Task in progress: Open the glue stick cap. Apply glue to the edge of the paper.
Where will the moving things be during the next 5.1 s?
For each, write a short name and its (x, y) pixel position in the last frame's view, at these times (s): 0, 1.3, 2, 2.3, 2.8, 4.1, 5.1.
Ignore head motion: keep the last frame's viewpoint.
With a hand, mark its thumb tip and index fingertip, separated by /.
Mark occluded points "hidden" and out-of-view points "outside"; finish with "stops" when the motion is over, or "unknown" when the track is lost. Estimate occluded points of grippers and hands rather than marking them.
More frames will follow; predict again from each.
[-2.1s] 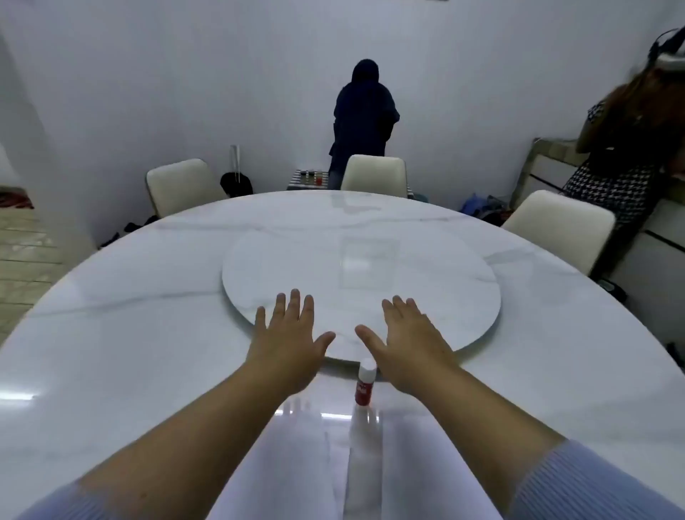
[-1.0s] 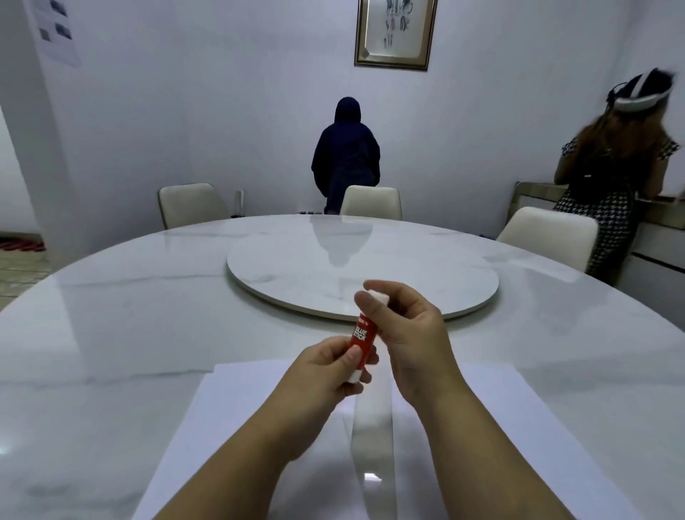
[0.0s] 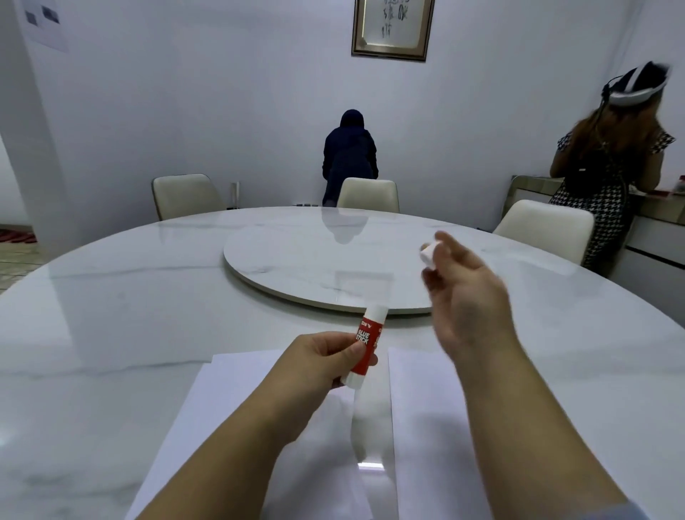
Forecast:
red and white glue stick: (365, 345) (334, 313) (341, 314) (340, 312) (419, 290) (339, 347) (414, 333)
white glue stick cap: (430, 255) (383, 325) stops
white paper sheet: (241, 413) (241, 413) (241, 413) (241, 413) (241, 413) (237, 427) (275, 437)
left hand: (363, 340)/(377, 343) (341, 312)/(340, 301) (346, 319)/(349, 302) (345, 314)/(349, 303) (362, 417)/(289, 361) (328, 419)/(316, 357) (318, 444)/(306, 376)
right hand: (426, 249)/(432, 235) (355, 324)/(359, 363) (378, 314)/(373, 393) (350, 336)/(354, 370) (435, 297)/(416, 303) (336, 345)/(332, 345) (425, 313)/(422, 324)

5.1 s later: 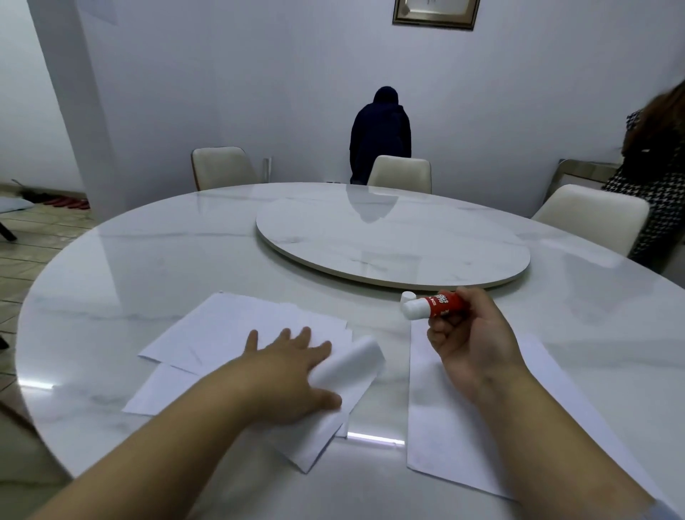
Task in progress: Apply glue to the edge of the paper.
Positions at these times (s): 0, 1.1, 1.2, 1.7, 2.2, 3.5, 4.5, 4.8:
red and white glue stick: (439, 306) (367, 334) (375, 360) (465, 323) (367, 319) (340, 314) (455, 263) (431, 279)
white paper sheet: (300, 391) (311, 425) (313, 427) (280, 408) (270, 391) (302, 445) (306, 416) (313, 394)
left hand: (339, 399)/(331, 339) (343, 386)/(331, 326) (344, 387)/(332, 327) (327, 366)/(344, 322) (343, 413)/(340, 344) (325, 402)/(318, 338) (328, 427)/(311, 342) (356, 408)/(308, 337)
right hand: (451, 287)/(448, 297) (362, 333)/(357, 332) (369, 358)/(363, 358) (486, 303)/(466, 308) (366, 313)/(362, 313) (340, 309)/(335, 306) (444, 276)/(452, 250) (421, 292)/(429, 282)

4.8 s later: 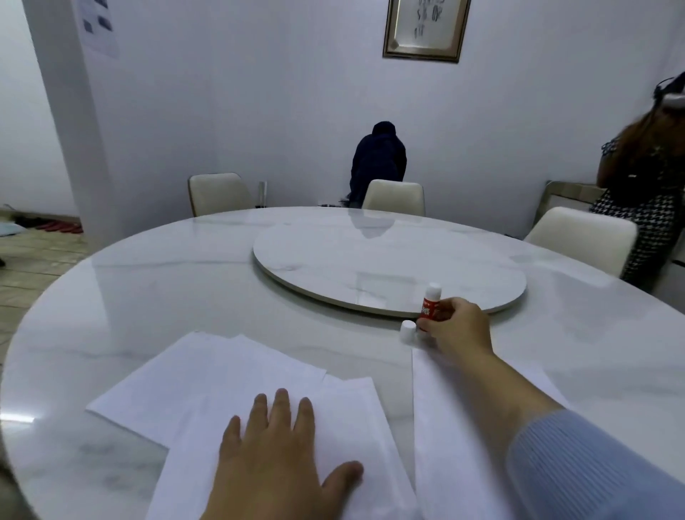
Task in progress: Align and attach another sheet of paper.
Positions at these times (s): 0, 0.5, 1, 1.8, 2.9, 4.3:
white paper sheet: (316, 440) (335, 460) (335, 460) (335, 460) (335, 460) hidden
white paper sheet: (466, 440) (510, 453) (532, 468) (378, 368) (304, 450) (304, 462)
left hand: (360, 451)/(308, 373) (359, 435)/(323, 367) (361, 423)/(333, 369) (351, 372)/(261, 258) (220, 453)/(234, 445) (292, 411)/(286, 363)
right hand: (421, 321)/(429, 311) (485, 422)/(479, 357) (499, 417)/(495, 364) (443, 319)/(416, 298) (388, 469)/(395, 440) (317, 410)/(321, 369)

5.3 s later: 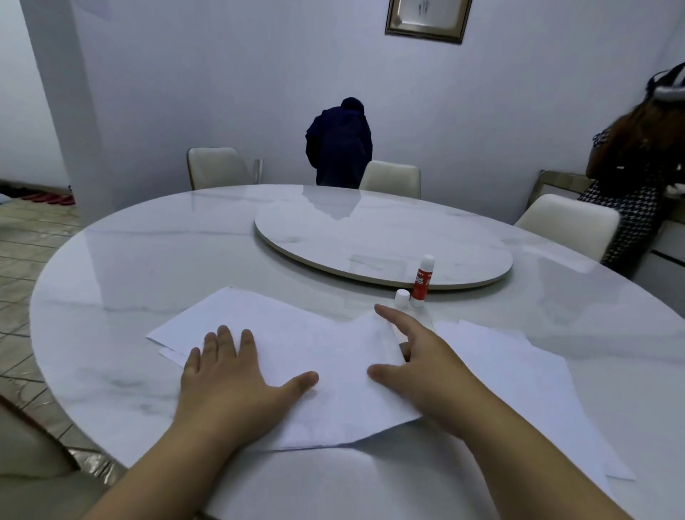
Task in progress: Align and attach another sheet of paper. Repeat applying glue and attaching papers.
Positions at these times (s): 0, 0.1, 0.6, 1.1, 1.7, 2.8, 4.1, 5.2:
red and white glue stick: (423, 280) (423, 280) (423, 280) (423, 280) (434, 264) (371, 305) (392, 308) (477, 296)
white paper sheet: (219, 313) (219, 313) (345, 364) (340, 353) (337, 372) (345, 393) (323, 376) (345, 405)
white paper sheet: (332, 381) (346, 376) (538, 200) (458, 266) (456, 285) stops
left hand: (307, 359)/(243, 315) (278, 328)/(242, 318) (335, 372)/(319, 334) (326, 369)/(320, 329) (325, 370)/(331, 333) (347, 338)/(344, 309) (359, 377)/(362, 332) (348, 353)/(326, 337)
right hand: (364, 365)/(368, 306) (394, 353)/(378, 307) (553, 257)/(547, 229) (460, 289)/(467, 300) (432, 254)/(438, 258) (363, 302)/(373, 300) (393, 291)/(394, 303) (497, 270)/(487, 280)

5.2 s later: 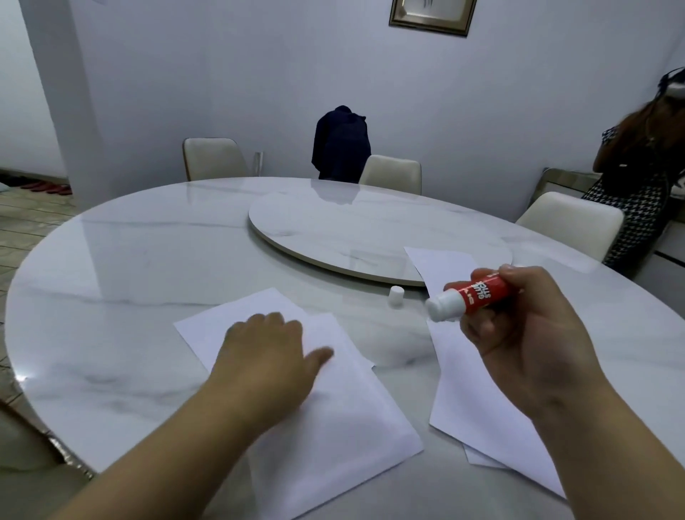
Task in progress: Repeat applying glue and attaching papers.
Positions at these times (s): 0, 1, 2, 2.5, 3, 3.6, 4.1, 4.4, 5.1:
red and white glue stick: (471, 296) (388, 372) (382, 326) (410, 386) (442, 269) (415, 285) stops
white paper sheet: (321, 413) (326, 424) (299, 404) (296, 408) (303, 406) (302, 394) (274, 466) stops
white paper sheet: (487, 407) (487, 407) (487, 407) (487, 407) (487, 407) (487, 407) (517, 417) hidden (300, 382)
left hand: (335, 352)/(314, 335) (339, 372)/(336, 324) (357, 420)/(358, 347) (358, 416)/(356, 341) (367, 397)/(376, 349) (367, 395)/(376, 346) (344, 355)/(353, 326) (386, 404)/(305, 265) (237, 379)/(246, 369)
right hand: (493, 269)/(482, 279) (380, 353)/(380, 360) (384, 313)/(378, 315) (409, 371)/(400, 381) (428, 277)/(434, 253) (462, 338)/(483, 303) (506, 380)/(525, 368) (461, 354)/(434, 323) (378, 385)/(382, 352)

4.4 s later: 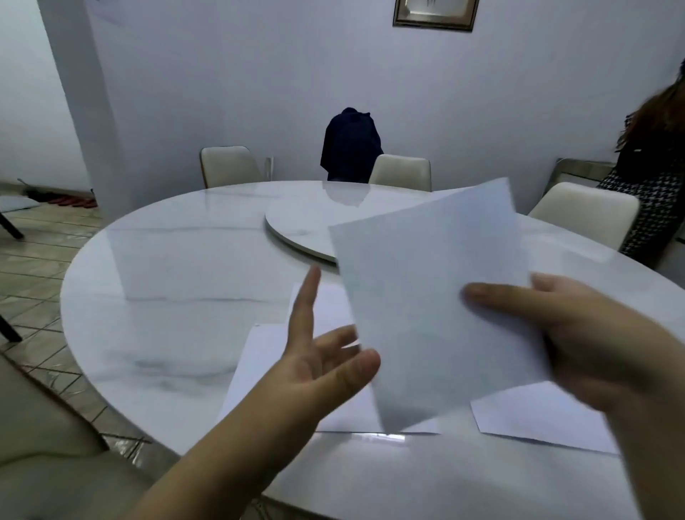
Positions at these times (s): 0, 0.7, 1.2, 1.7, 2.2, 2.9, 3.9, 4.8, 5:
white paper sheet: (439, 300) (333, 350) (328, 359) (328, 367) (331, 378) (328, 380) (540, 175) (464, 265) (466, 256)
left hand: (401, 357)/(326, 251) (267, 360)/(275, 349) (259, 375)/(259, 365) (252, 391)/(258, 370) (260, 366)/(273, 341) (300, 351)/(289, 308) (295, 338)/(306, 318) (310, 364)/(325, 331) (327, 366)/(323, 342)
right hand: (465, 320)/(442, 300) (394, 363)/(397, 333) (379, 374)/(384, 350) (381, 384)/(389, 363) (392, 355)/(413, 320) (361, 358)/(385, 319) (569, 228)/(571, 198) (479, 279)/(496, 278) (420, 279)/(443, 265)

